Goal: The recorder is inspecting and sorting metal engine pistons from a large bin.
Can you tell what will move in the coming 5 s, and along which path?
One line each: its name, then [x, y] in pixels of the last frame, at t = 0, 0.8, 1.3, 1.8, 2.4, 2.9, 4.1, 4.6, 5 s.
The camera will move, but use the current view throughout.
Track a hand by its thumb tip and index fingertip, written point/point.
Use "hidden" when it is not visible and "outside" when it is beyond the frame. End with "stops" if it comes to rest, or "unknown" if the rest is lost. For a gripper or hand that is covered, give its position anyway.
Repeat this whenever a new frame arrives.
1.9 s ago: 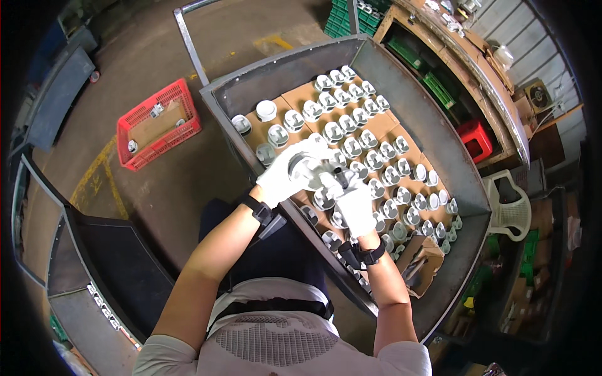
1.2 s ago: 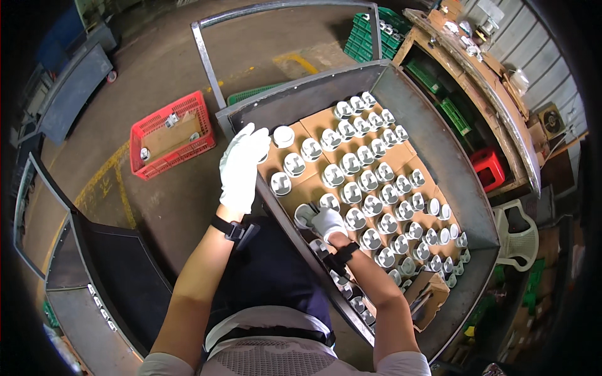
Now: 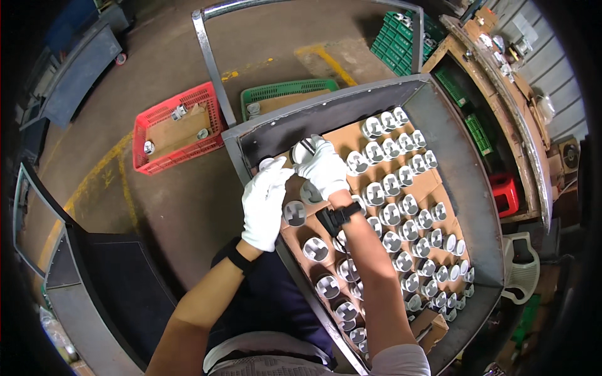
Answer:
silver metal piston: [304, 152] [285, 339] [282, 316] [260, 281] [254, 278] [259, 286] [252, 262] [251, 274] [270, 349]
black marker pen: [309, 148] [326, 264] [358, 254] [349, 262] [344, 267] [347, 269] [341, 267] [340, 271] [316, 281]
left hand: [281, 183]/[289, 169] [293, 244]/[311, 226] [281, 231]/[300, 225] [266, 214]/[280, 206] [244, 223]/[257, 214] [252, 243]/[256, 215] [244, 223]/[254, 210] [253, 230]/[269, 222] [311, 283]/[316, 289]
right hand: [299, 166]/[317, 139] [298, 285]/[324, 232] [348, 266]/[357, 257] [341, 275]/[352, 270] [337, 278]/[348, 274] [339, 281]/[351, 275] [336, 279]/[348, 275] [335, 282]/[347, 281] [342, 270]/[343, 273]

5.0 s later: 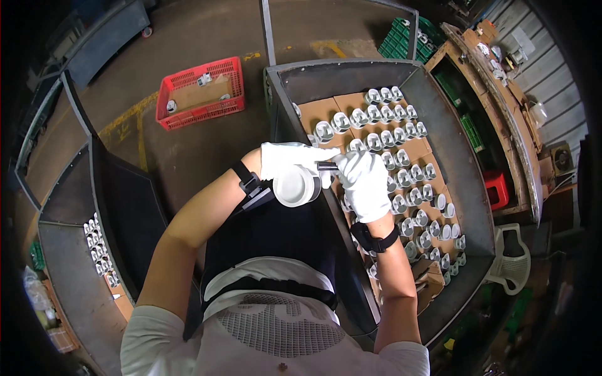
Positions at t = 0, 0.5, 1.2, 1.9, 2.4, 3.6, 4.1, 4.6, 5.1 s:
silver metal piston: [296, 185] [294, 198] [273, 157] [279, 151] [274, 151] [209, 83] stops
black marker pen: [330, 166] [340, 182] [335, 175] [294, 170] [290, 170] [312, 174] [312, 199] [344, 209] hidden
left hand: [329, 156]/[331, 170] [336, 178]/[323, 191] [280, 113]/[276, 136] [265, 101]/[269, 121] [253, 104]/[259, 121] [283, 144]/[293, 157] [297, 192]/[316, 179] [339, 202]/[351, 193] [337, 191]/[346, 179]
right hand: [351, 164]/[351, 167] [337, 189]/[350, 187] [342, 182]/[349, 177] [301, 182]/[313, 177] [299, 178]/[310, 177] [324, 188]/[322, 176] [322, 207]/[337, 203] [343, 218]/[331, 224] [416, 302]/[416, 303]

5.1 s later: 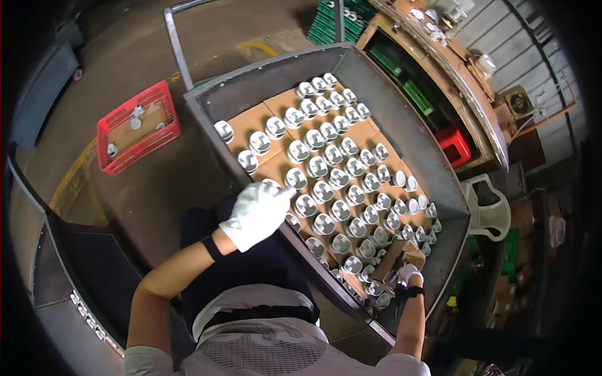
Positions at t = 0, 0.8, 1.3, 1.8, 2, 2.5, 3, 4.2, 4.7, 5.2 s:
silver metal piston: [298, 151] [298, 151] [304, 151] [308, 161] [313, 167] [311, 174] [299, 177] [296, 173] [297, 175] [285, 152]
left hand: [282, 205]/[288, 190] [251, 133]/[249, 125] [247, 136]/[247, 131] [252, 133]/[253, 127] [267, 142]/[272, 131] [305, 180]/[308, 165] [296, 182]/[296, 161] [300, 192]/[297, 157] [297, 179]/[296, 158] [253, 145]/[257, 132]
right hand: [401, 276]/[401, 276] [312, 165]/[313, 165] [288, 153]/[290, 152] [315, 180]/[311, 168] [314, 189]/[313, 178] [318, 186]/[311, 172] [311, 192]/[305, 180] [327, 170]/[320, 164] [308, 174]/[308, 168] [288, 161]/[291, 161]

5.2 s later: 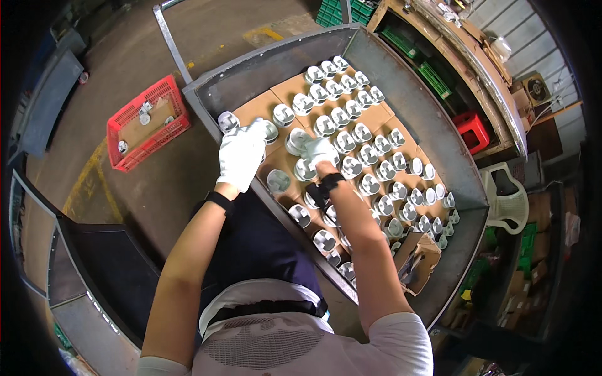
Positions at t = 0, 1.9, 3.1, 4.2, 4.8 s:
silver metal piston: [325, 126] [335, 157] [317, 176] [317, 173] [307, 164]
left hand: [259, 138]/[263, 124] [295, 156]/[298, 147] [308, 174]/[317, 161] [322, 193]/[326, 163] [320, 185]/[324, 169]
right hand: [303, 150]/[306, 151] [337, 169]/[334, 162] [329, 191]/[327, 182] [348, 161]/[338, 157] [345, 168]/[341, 172]

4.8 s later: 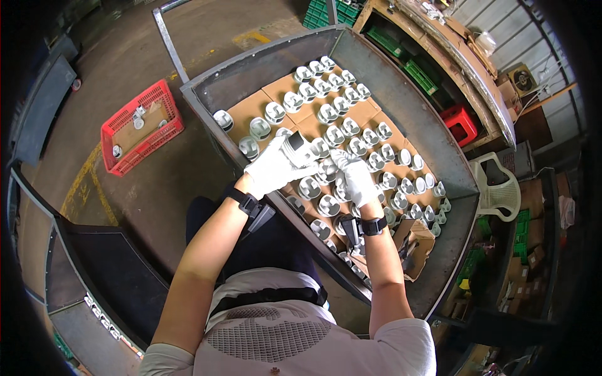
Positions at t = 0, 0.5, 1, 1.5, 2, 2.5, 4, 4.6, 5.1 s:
silver metal piston: [298, 150] [295, 152] [293, 153] [302, 153] [313, 156] [308, 126] stops
silver metal piston: [327, 113] [327, 113] [327, 113] [327, 113] [327, 113] [327, 113] [330, 121] [326, 167] [322, 167]
left hand: [312, 171]/[314, 156] [294, 155]/[295, 139] [295, 157]/[294, 138] [304, 160]/[307, 138] [300, 156]/[297, 130] [260, 143]/[261, 138] [261, 147]/[258, 147] [302, 155]/[307, 146] [318, 188]/[318, 169]
right hand: [335, 156]/[331, 160] [337, 156]/[332, 160] [340, 156]/[333, 160] [334, 155]/[327, 162] [322, 182]/[315, 177] [313, 133]/[316, 132] [338, 142]/[338, 132] [326, 183]/[325, 164] [327, 184]/[322, 164]

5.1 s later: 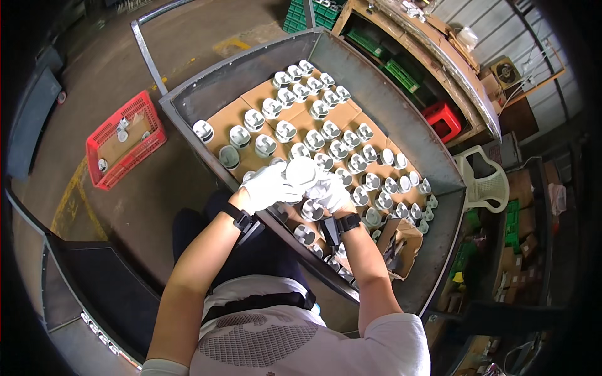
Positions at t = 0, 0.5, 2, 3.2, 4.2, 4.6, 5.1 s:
silver metal piston: [301, 173] [301, 172] [288, 173] [287, 170] [319, 124] [300, 124] [300, 124]
left hand: [298, 194]/[298, 175] [296, 189]/[300, 176] [293, 180]/[291, 152] [291, 183]/[286, 160] [238, 151]/[240, 136] [234, 152]/[237, 140] [235, 154]/[239, 144]
right hand: [307, 190]/[302, 170] [311, 178]/[303, 170] [307, 188]/[302, 176] [315, 164]/[309, 164] [315, 129]/[317, 129] [318, 115]/[320, 116] [320, 114]/[322, 113]

